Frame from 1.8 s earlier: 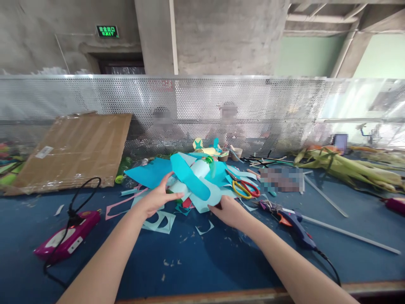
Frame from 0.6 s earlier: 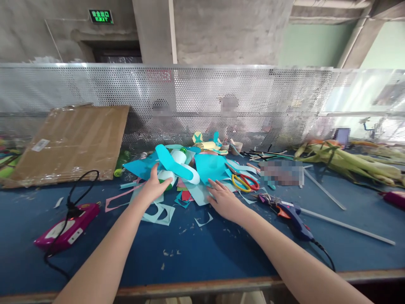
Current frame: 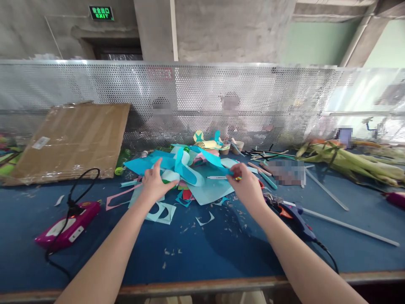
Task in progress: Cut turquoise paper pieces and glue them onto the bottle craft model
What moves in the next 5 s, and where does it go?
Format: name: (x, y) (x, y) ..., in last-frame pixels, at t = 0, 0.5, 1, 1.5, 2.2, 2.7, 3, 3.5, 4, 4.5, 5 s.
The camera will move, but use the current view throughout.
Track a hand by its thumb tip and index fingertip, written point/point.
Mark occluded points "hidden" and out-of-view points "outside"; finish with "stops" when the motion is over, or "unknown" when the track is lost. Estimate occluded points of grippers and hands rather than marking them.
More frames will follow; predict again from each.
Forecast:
turquoise paper sheet: (212, 160) (228, 151) (206, 179) (206, 215) (208, 215) (210, 215) (215, 211) (217, 213) (215, 213) (213, 215) (213, 217)
left hand: (177, 180)/(161, 160) (173, 178)/(159, 160) (170, 178)/(157, 160) (168, 176)/(156, 161) (168, 175)/(156, 161) (172, 175)/(158, 163) (196, 211)/(192, 209) (187, 244)/(192, 241) (185, 242)/(187, 243) (187, 238)/(186, 234) (189, 238)/(186, 231)
right hand: (229, 176)/(229, 172) (246, 160)/(245, 157) (237, 194)/(231, 195) (240, 241)/(231, 243) (242, 244)/(233, 243) (234, 247)/(231, 248) (231, 244)/(231, 249) (236, 235)/(239, 241) (238, 231)/(242, 235) (242, 232)/(246, 229) (241, 229)/(247, 226)

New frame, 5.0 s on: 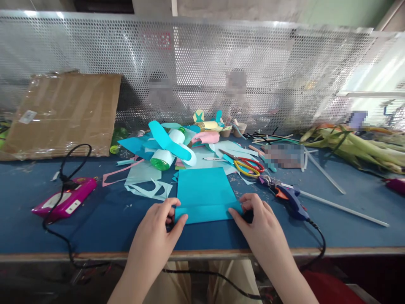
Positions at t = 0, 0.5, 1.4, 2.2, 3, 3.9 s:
left hand: (183, 214)/(180, 208) (182, 215)/(180, 212) (183, 215)/(179, 210) (178, 215)/(190, 219) (195, 255)/(201, 225) (206, 255)/(202, 226)
right hand: (234, 208)/(240, 205) (234, 208)/(239, 208) (232, 209)/(234, 211) (235, 208)/(234, 210) (213, 237)/(204, 222) (244, 234)/(236, 216)

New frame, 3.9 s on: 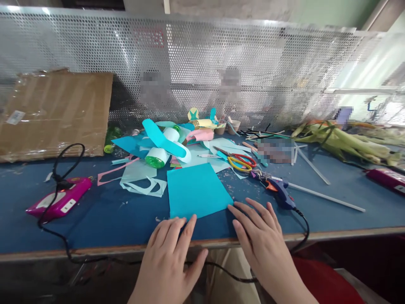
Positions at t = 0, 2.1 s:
turquoise paper sheet: (196, 191) (189, 213)
left hand: (199, 246)/(196, 219) (223, 278)/(229, 264)
right hand: (236, 225)/(228, 209) (228, 210)/(227, 214)

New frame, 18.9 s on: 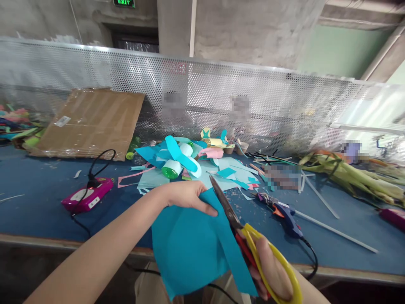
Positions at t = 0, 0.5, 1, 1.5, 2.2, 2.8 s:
turquoise paper sheet: (193, 245) (182, 204) (172, 157) (151, 151) stops
scissors with red and yellow handles: (244, 236) (229, 180) (226, 187) (227, 190) (227, 189) (231, 186)
folded turquoise paper strip: (232, 247) (207, 181) (212, 185) (212, 190) stops
left hand: (218, 220)/(221, 216) (200, 173)/(195, 173) (153, 140)/(150, 135) (150, 161)/(142, 143) (217, 207)/(216, 204) (215, 200)/(212, 189)
right hand: (251, 226)/(232, 245) (219, 188)/(224, 185) (229, 194)/(228, 190) (231, 196)/(230, 193) (223, 196)/(224, 195) (231, 185)/(234, 184)

